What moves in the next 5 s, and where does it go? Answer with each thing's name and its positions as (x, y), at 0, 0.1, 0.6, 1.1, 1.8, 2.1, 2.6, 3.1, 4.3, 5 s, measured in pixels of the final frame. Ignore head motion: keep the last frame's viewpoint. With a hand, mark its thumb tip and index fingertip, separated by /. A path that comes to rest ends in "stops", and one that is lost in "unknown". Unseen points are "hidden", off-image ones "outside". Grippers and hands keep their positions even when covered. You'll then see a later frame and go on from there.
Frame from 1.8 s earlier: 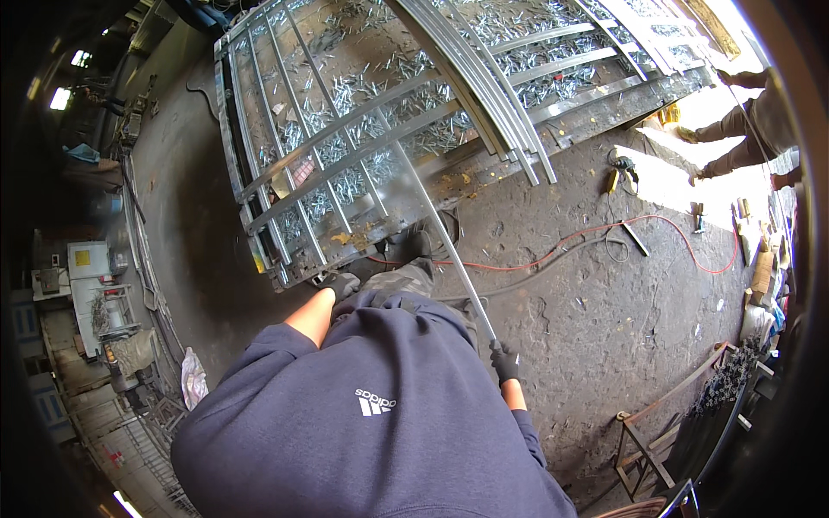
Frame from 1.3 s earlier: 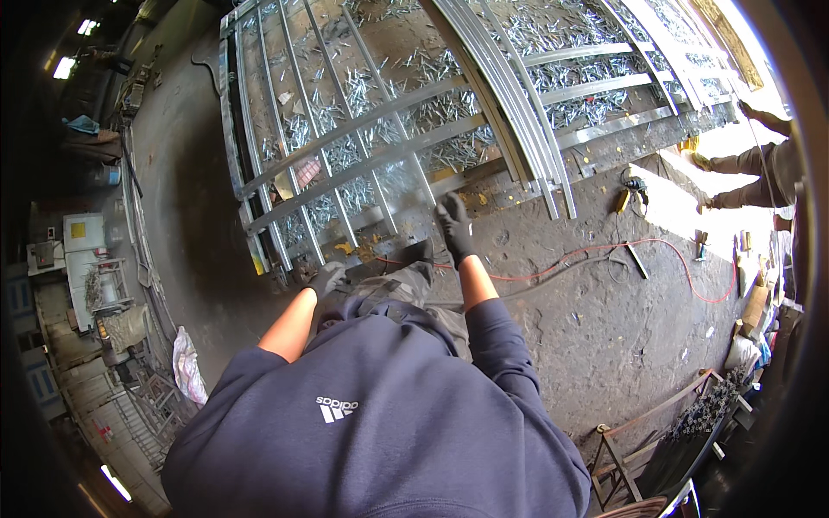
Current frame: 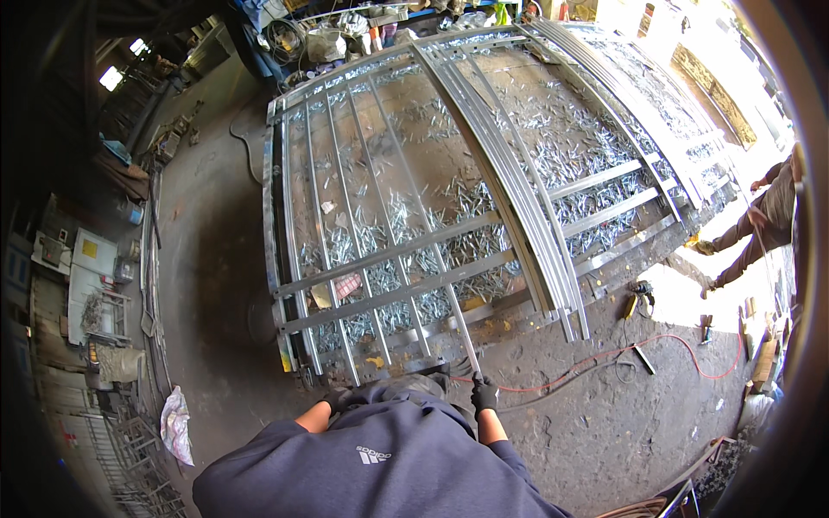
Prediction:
long silver metal bar: hidden hidden hidden (504, 187) (521, 285) (535, 375) (521, 393) (527, 399) (530, 397) (514, 353)
left hand: (358, 408)/(359, 400) (356, 407)/(357, 399) (354, 404)/(353, 400) (360, 419)/(356, 418) (433, 392)/(436, 391) (506, 378)/(507, 379) (515, 375)/(514, 378) (519, 377)/(522, 382) (387, 434)/(385, 433) (402, 385)/(401, 386)
right hand: (477, 373)/(475, 382) (477, 373)/(475, 383) (462, 329)/(459, 335) (542, 301)/(548, 269) (548, 427)/(554, 419) (562, 492)/(564, 492) (552, 511)/(551, 515) (545, 517)/outside (548, 484)/(544, 492) (546, 470)/(539, 481)

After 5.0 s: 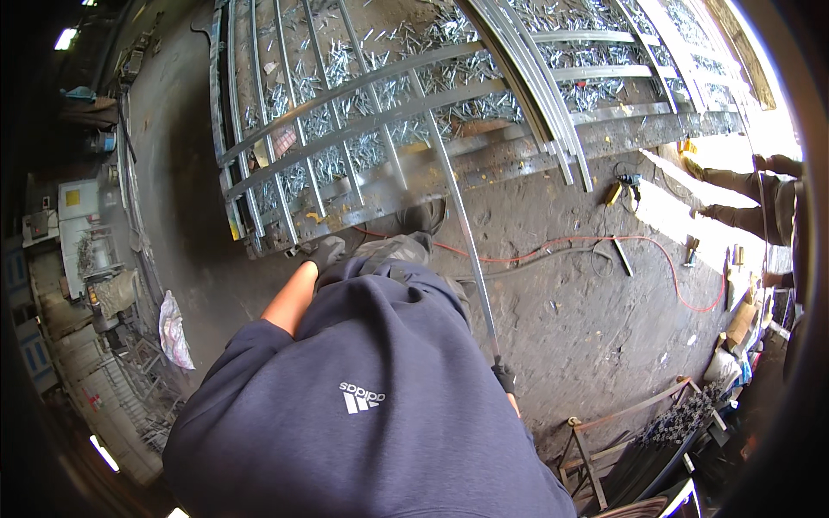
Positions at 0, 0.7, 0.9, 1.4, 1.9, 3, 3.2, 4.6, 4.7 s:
long silver metal bar: (459, 207) (421, 94) (414, 74) (399, 40) (394, 31) (384, 35) stops
long silver metal bar: hidden hidden hidden hidden hidden (492, 115) (501, 155) (503, 225) (497, 194)
left hand: (345, 242)/(345, 244) (328, 238)/(331, 241) (333, 249)/(334, 252) (332, 238)/(331, 236) (328, 249)/(328, 250) (427, 226)/(429, 229) (477, 201)/(477, 205) (441, 199)/(438, 199) (394, 216)/(388, 215)
right hand: (499, 356)/(492, 367) (482, 187)/(483, 182) (467, 240)/(465, 246) (454, 192)/(451, 202) (443, 158)/(443, 166) (543, 309)/(546, 295) (539, 382)/(540, 384) (523, 352)/(519, 357) (524, 336)/(519, 344)

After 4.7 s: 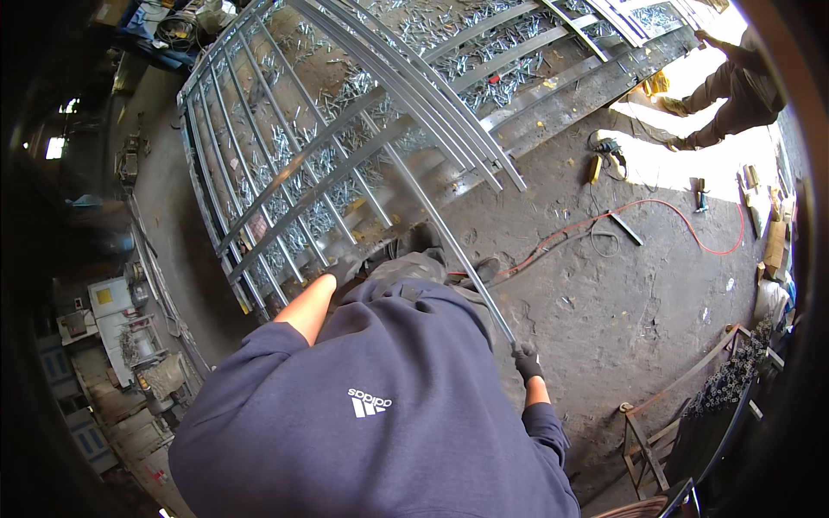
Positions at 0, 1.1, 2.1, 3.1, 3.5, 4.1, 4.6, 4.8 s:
long silver metal bar: (438, 223) (372, 116) (343, 91) stops
bundle of silver metal bars: (404, 80) (404, 80) (375, 54) (408, 12) (425, 5) (462, 27) stops
long silver metal bar: hidden hidden hidden hidden hidden (423, 82) (493, 188) (504, 210)
left hand: (361, 266)/(358, 266) (353, 280)/(352, 278) (346, 208)/(350, 207) (483, 55)/(447, 46) (489, 77)/(463, 58) (478, 142)/(488, 150) (484, 171)/(499, 176) (500, 206)/(516, 216)
right hand: (516, 346)/(515, 354) (467, 261)/(469, 263) (460, 159)/(472, 140) (521, 132)/(529, 93) (515, 120)/(509, 91) (526, 260)/(531, 252) (573, 363)/(570, 366) (566, 353)/(562, 358)

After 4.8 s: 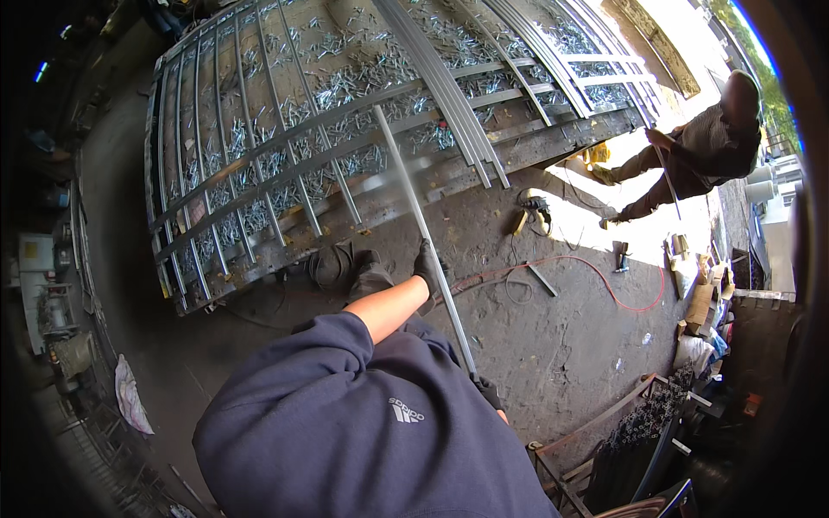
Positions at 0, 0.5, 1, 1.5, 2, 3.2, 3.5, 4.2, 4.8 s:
long silver metal bar: (427, 240) (423, 272) (425, 263) (413, 235) (403, 217) (357, 114) (346, 88) (342, 81) (340, 78)
left hand: (424, 235)/(437, 247) (394, 197)/(400, 199) (387, 224)/(391, 230) (310, 278)/(309, 285) (301, 267)/(301, 274) (296, 302)/(292, 303) (286, 295)/(285, 297) (271, 286)/(272, 290) (267, 289)/(269, 292)
right hand: (473, 378)/(469, 384) (480, 418)/(478, 421) (477, 387)/(473, 393) (463, 359)/(459, 366) (464, 360)/(459, 366) (422, 271)/(419, 274) (403, 225)/(399, 230) (407, 229)/(406, 236) (395, 194)/(396, 207)

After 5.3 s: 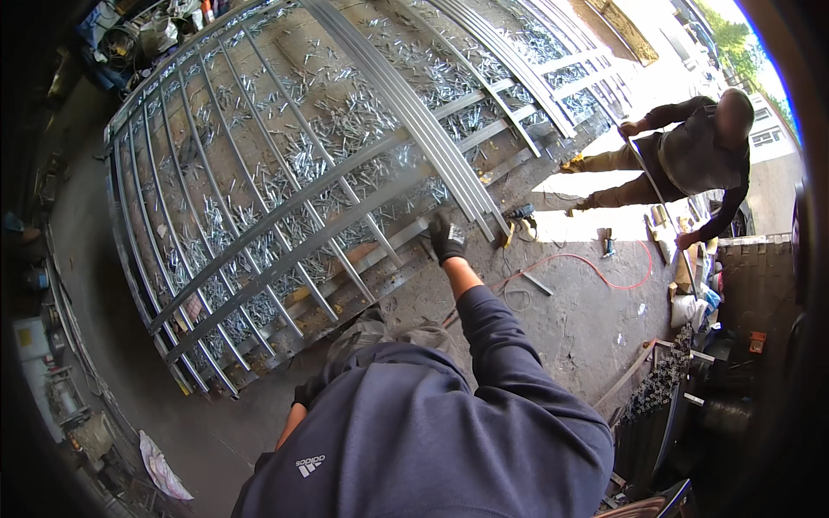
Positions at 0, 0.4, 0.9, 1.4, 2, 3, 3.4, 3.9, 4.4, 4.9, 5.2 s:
long silver metal bar: hidden (383, 106) (422, 214) (448, 276) (451, 287) (453, 297) (439, 278) (353, 147) (371, 168) (348, 131) (342, 122)
left hand: (321, 381)/(317, 373) (299, 354)/(302, 354) (380, 289)/(387, 288) (442, 255)/(451, 260) (429, 241)/(432, 242) (438, 255)/(432, 256) (392, 289)/(391, 286) (345, 339)/(341, 339) (336, 308)/(337, 313) (323, 300)/(326, 302) (322, 300)/(326, 302)
right hand: (427, 229)/(435, 217) (455, 218)/(453, 193) (513, 370)/(513, 372) (527, 394)/(525, 401) (534, 414)/(534, 421) (520, 389)/(520, 396) (507, 367)/(505, 373) (441, 260)/(444, 246) (467, 310)/(465, 314) (450, 276)/(446, 284) (444, 269)/(441, 277)

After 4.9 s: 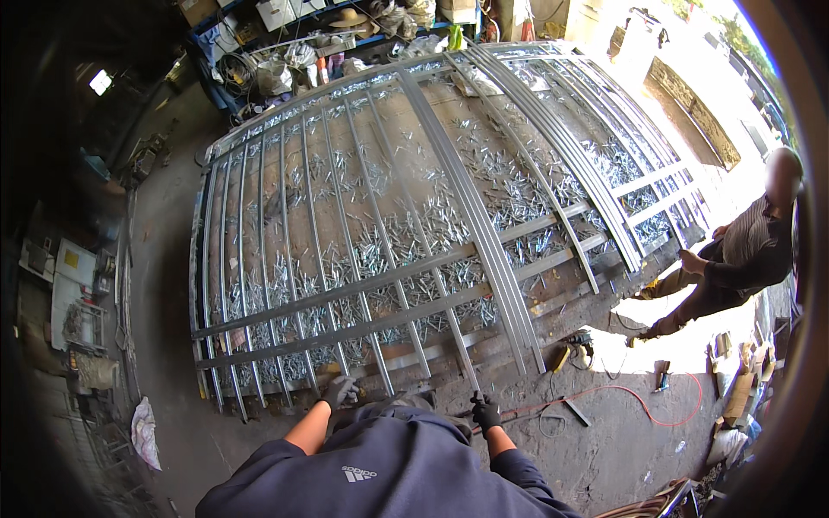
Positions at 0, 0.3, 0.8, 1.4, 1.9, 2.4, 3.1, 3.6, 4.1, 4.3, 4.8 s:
long silver metal bar: hidden hidden hidden (488, 210) (492, 294) (503, 398) (513, 405) (500, 390) (500, 372) (466, 260) (457, 223)
left hand: (352, 380)/(355, 381) (352, 380)/(355, 382) (348, 378)/(350, 383) (336, 397)/(341, 398) (439, 388)/(442, 388) (492, 353)/(499, 358) (491, 337)/(493, 336) (451, 379)/(451, 381) (384, 409)/(384, 410) (384, 395)/(385, 398) (376, 411)/(373, 410)
right hand: (477, 394)/(472, 400) (475, 387)/(470, 393) (490, 355)/(499, 341) (533, 324)/(535, 313) (535, 424)/(533, 430) (543, 517)/outside outside (537, 490)/(533, 496) (533, 461)/(528, 466) (507, 390)/(508, 384) (510, 382)/(505, 389)

